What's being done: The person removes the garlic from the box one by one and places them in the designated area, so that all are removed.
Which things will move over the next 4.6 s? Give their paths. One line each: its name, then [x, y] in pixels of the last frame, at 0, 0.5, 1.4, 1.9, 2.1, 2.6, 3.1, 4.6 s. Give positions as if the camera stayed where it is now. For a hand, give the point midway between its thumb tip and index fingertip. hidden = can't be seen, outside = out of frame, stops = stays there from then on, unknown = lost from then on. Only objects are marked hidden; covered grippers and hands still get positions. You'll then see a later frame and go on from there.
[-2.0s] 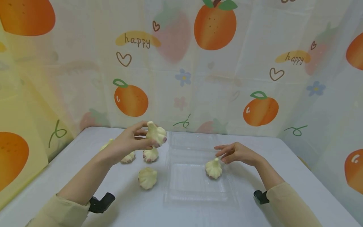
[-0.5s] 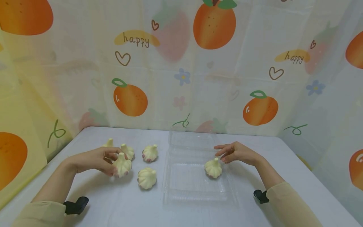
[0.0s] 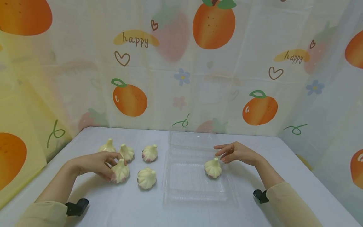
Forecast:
left hand: [117, 170] [117, 172] [117, 170] [118, 165] [118, 163] [121, 156] [132, 148] [206, 155]

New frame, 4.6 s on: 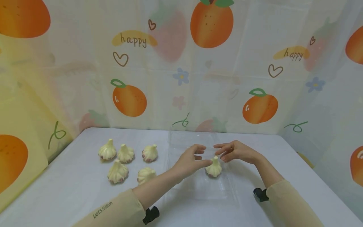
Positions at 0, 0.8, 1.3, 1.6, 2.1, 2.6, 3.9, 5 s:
white garlic bulb: [213, 168] [213, 168] [213, 168] [213, 168] [214, 168] [213, 172] [211, 158] [181, 140]
left hand: [206, 154] [212, 153] [213, 157] [213, 159] [212, 165] [213, 168] [210, 153] [179, 135]

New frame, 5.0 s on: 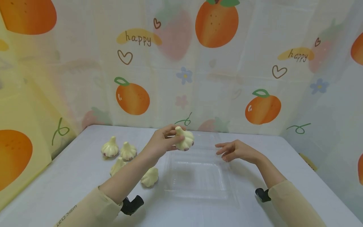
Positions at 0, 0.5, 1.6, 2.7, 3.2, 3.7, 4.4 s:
white garlic bulb: [184, 139] [159, 133] [128, 131] [102, 147] [99, 153] [97, 162] [98, 167]
left hand: [182, 134] [157, 127] [127, 125] [101, 141] [100, 148] [100, 157] [99, 162]

